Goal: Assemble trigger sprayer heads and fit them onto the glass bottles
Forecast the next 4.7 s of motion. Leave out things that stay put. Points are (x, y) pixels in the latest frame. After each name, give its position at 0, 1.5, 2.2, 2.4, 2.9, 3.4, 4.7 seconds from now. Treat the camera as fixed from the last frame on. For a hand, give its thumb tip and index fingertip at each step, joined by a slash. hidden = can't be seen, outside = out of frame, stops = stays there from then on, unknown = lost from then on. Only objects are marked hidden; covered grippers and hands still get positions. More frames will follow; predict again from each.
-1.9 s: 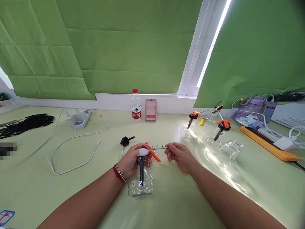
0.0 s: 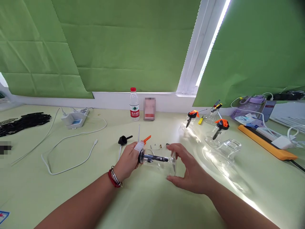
clear glass bottle: (161, 162) (195, 146) (204, 147) (202, 146) stops
black sprayer head with metal spout: (140, 156) (135, 150) (135, 149) (139, 152) (154, 159) (151, 160) (154, 159)
orange trigger lever: (147, 139) (138, 134) (138, 134) (143, 137) (149, 159) (154, 179) (160, 177)
black pump tube: (158, 158) (151, 147) (151, 146) (156, 151) (167, 162) (161, 161) (164, 158)
left hand: (145, 140)/(143, 154) (137, 139)/(135, 149) (137, 138)/(134, 147) (141, 140)/(139, 151) (157, 170)/(152, 145) (159, 165)/(151, 164) (160, 163)/(152, 166)
right hand: (170, 174)/(166, 148) (190, 153)/(202, 142) (194, 151)/(222, 136) (185, 156)/(192, 141) (171, 162)/(168, 165) (163, 162)/(164, 169) (165, 161)/(164, 158)

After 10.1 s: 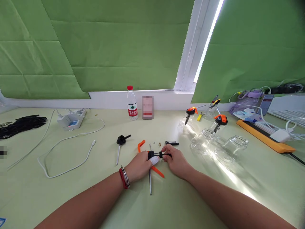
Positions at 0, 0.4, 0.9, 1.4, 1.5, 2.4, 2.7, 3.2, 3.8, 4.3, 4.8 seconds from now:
black sprayer head with metal spout: (151, 155) (152, 158) (157, 166) (158, 169) (158, 170) (160, 177) (160, 179) (159, 174) (153, 161) (157, 166) (161, 183)
orange trigger lever: (158, 172) (155, 178) (156, 188) (157, 191) (158, 193) (156, 204) (156, 206) (156, 200) (150, 182) (151, 187) (148, 186)
black pump tube: (164, 155) (177, 147) (177, 146) (183, 142) (183, 142) (176, 147) (173, 149) stops
thin metal piston rod: hidden (159, 157) (165, 165) (166, 167) (167, 168) (169, 176) (169, 179) (168, 174) (161, 162) (164, 175) (168, 194)
left hand: (159, 157)/(151, 163) (159, 162)/(150, 166) (161, 173)/(152, 172) (161, 176)/(153, 174) (161, 178)/(153, 174) (158, 187)/(153, 180) (159, 189)/(154, 181) (160, 184)/(153, 180) (153, 168)/(148, 169) (153, 175)/(153, 173) (152, 191)/(153, 187)
right hand: (165, 156)/(163, 153) (174, 148)/(173, 148) (173, 144)/(173, 147) (179, 139)/(180, 143) (178, 140)/(179, 143) (167, 154)/(161, 150) (160, 164)/(153, 163) (157, 160)/(155, 143) (164, 165)/(166, 170) (162, 169)/(165, 169) (158, 167)/(163, 170)

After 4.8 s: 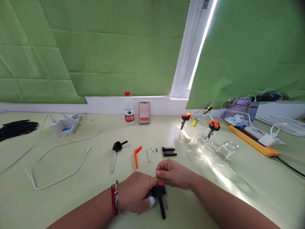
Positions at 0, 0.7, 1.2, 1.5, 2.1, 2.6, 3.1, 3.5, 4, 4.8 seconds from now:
black sprayer head with metal spout: (159, 190) (154, 177) (155, 205) (153, 197) (151, 174) (169, 150) (158, 165) (126, 147) (107, 147) (110, 147)
orange trigger lever: (145, 194) (141, 192) (130, 214) (130, 209) (146, 192) (130, 153) (135, 148) stops
thin metal piston rod: (165, 202) (155, 173) (151, 160) (147, 155) stops
clear glass bottle: (208, 139) (208, 139) (208, 139) (208, 139) (208, 139) (208, 139) (208, 139) (208, 139) (208, 138) (185, 160)
black sprayer head with orange trigger: (214, 126) (214, 126) (214, 126) (214, 126) (214, 126) (214, 126) (214, 126) (214, 126) (213, 124) (197, 135)
left hand: (149, 199)/(151, 195) (151, 186)/(158, 180) (145, 214)/(154, 208) (145, 210)/(155, 203) (151, 183)/(154, 181) (132, 150)/(133, 153) (144, 160)/(145, 146) (132, 147)/(131, 138) (113, 143)/(111, 145) (138, 152)/(139, 144)
right hand: (155, 174)/(160, 177) (160, 181)/(151, 171) (156, 167)/(152, 166) (150, 161)/(148, 163) (152, 166)/(154, 172) (172, 145)/(171, 150) (158, 162)/(158, 163) (166, 152)/(167, 145) (208, 122)/(209, 119) (187, 141)/(189, 129)

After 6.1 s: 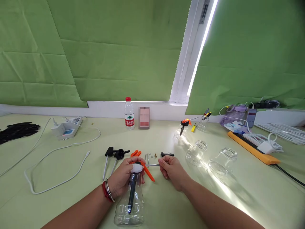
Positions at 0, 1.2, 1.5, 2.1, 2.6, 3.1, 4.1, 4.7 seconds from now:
clear glass bottle: (130, 204) (132, 195) (132, 197) (131, 196) (130, 196) (131, 193) (150, 175) (152, 169)
black sprayer head with orange trigger: (137, 168) (135, 164) (135, 165) (135, 164) (134, 164) (131, 161) (130, 158) (131, 167)
small brass nozzle tip: (160, 165) (159, 159) (159, 159) (158, 160) (160, 159) (156, 161) stops
left hand: (143, 169)/(145, 164) (141, 165)/(143, 160) (142, 165)/(143, 161) (141, 165)/(143, 161) (141, 165)/(143, 161) (138, 161)/(140, 155) (135, 152)/(138, 151) (135, 150)/(136, 162)
right hand: (158, 157)/(162, 166) (159, 154)/(160, 165) (159, 154)/(160, 164) (158, 156)/(159, 163) (158, 158)/(159, 158) (158, 162)/(156, 166) (159, 163)/(155, 167) (158, 185)/(159, 153)

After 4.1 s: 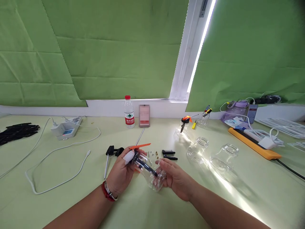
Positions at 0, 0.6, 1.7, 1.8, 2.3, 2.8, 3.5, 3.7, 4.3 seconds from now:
clear glass bottle: (152, 174) (153, 168) (172, 181) (171, 181) (169, 179) (210, 170) (214, 160) stops
black sprayer head with orange trigger: (131, 156) (132, 165) (143, 179) (145, 176) (146, 174) (137, 161) (142, 169) (144, 168) (149, 172)
left hand: (136, 150)/(139, 149) (136, 148)/(137, 161) (152, 163)/(151, 176) (155, 172)/(153, 174) (154, 168)/(150, 170) (143, 153)/(141, 159) (151, 165)/(146, 167) (145, 161)/(145, 160) (154, 175)/(148, 180)
right hand: (161, 161)/(156, 165) (160, 183)/(161, 151) (176, 190)/(172, 196) (179, 191)/(173, 197) (181, 186)/(172, 174) (203, 178)/(219, 159) (174, 181)/(164, 171) (171, 173)/(159, 166) (164, 169)/(165, 175)

